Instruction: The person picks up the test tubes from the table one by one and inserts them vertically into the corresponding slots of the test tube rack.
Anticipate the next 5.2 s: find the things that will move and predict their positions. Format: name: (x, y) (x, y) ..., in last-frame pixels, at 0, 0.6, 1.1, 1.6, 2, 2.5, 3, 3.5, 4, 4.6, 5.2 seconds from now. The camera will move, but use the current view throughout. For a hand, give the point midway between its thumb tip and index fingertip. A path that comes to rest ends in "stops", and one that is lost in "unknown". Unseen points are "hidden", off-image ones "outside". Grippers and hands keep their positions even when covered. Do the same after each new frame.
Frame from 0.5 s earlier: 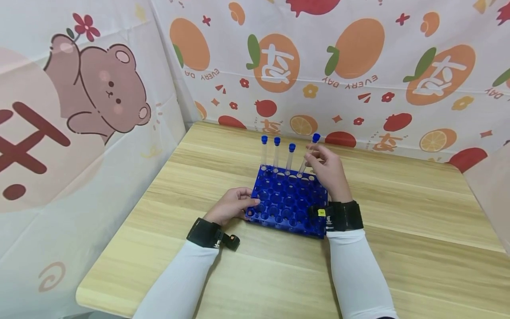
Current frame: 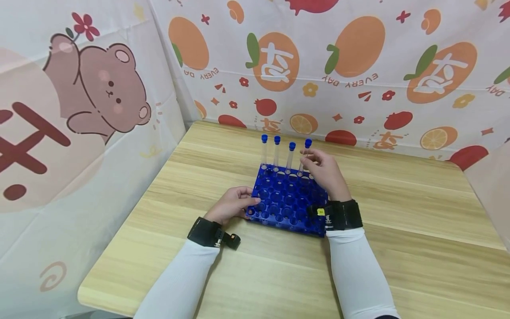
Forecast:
right hand: (288, 154) (286, 159) (287, 159) (286, 159) (289, 157) (311, 152) (325, 164) (321, 175) stops

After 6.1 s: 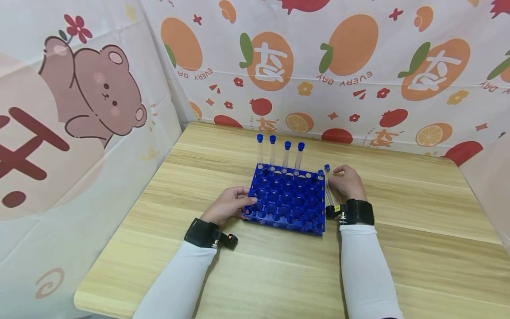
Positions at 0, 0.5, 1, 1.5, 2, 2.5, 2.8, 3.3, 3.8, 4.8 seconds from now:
clear test tube with blue cap: (331, 188) (334, 187) (339, 184) (340, 175) (339, 166) (336, 162) (337, 158) (334, 154) (326, 155) (321, 156)
right hand: (319, 176) (320, 176) (321, 173) (324, 164) (325, 154) (323, 152) (324, 148) (326, 140) (317, 142) (313, 142)

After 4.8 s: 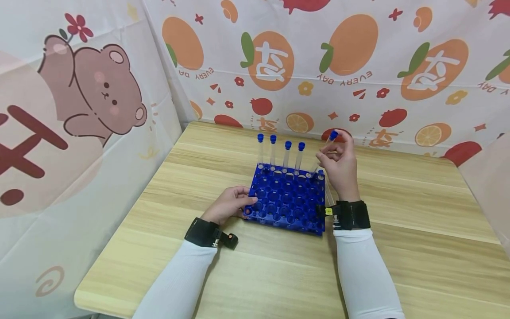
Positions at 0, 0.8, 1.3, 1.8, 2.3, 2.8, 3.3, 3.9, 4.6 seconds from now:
clear test tube with blue cap: (322, 155) (319, 156) (317, 158) (314, 161) stops
right hand: (313, 141) (308, 146) (305, 148) (301, 152) (298, 156) (297, 155) (297, 157) (305, 152) (319, 154)

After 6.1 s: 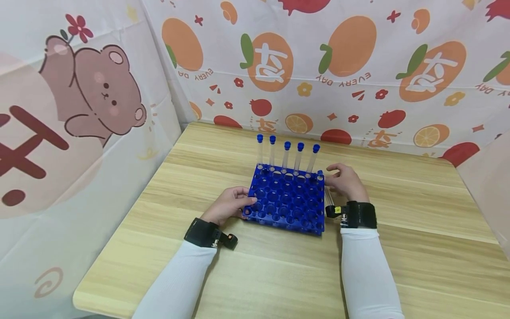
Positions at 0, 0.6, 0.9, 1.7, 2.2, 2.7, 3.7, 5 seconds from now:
clear test tube with blue cap: (329, 195) (329, 195) (329, 195) (329, 194) (332, 193) (334, 191) (337, 176) (330, 158)
right hand: (313, 174) (312, 178) (312, 178) (313, 181) (312, 177) (315, 176) (320, 161) (321, 149)

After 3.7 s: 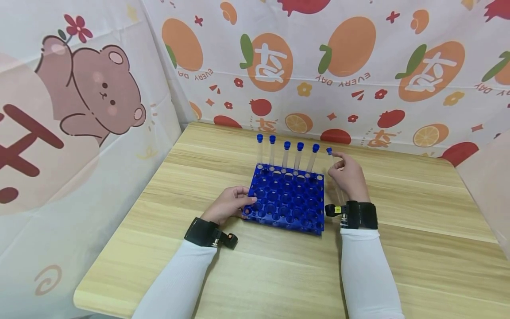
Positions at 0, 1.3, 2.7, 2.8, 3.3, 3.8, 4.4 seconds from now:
clear test tube with blue cap: (336, 175) (329, 158) (324, 163) (324, 162) (324, 162) (317, 159) (318, 161)
right hand: (319, 161) (321, 149) (312, 156) (312, 156) (311, 156) (306, 159) (304, 164)

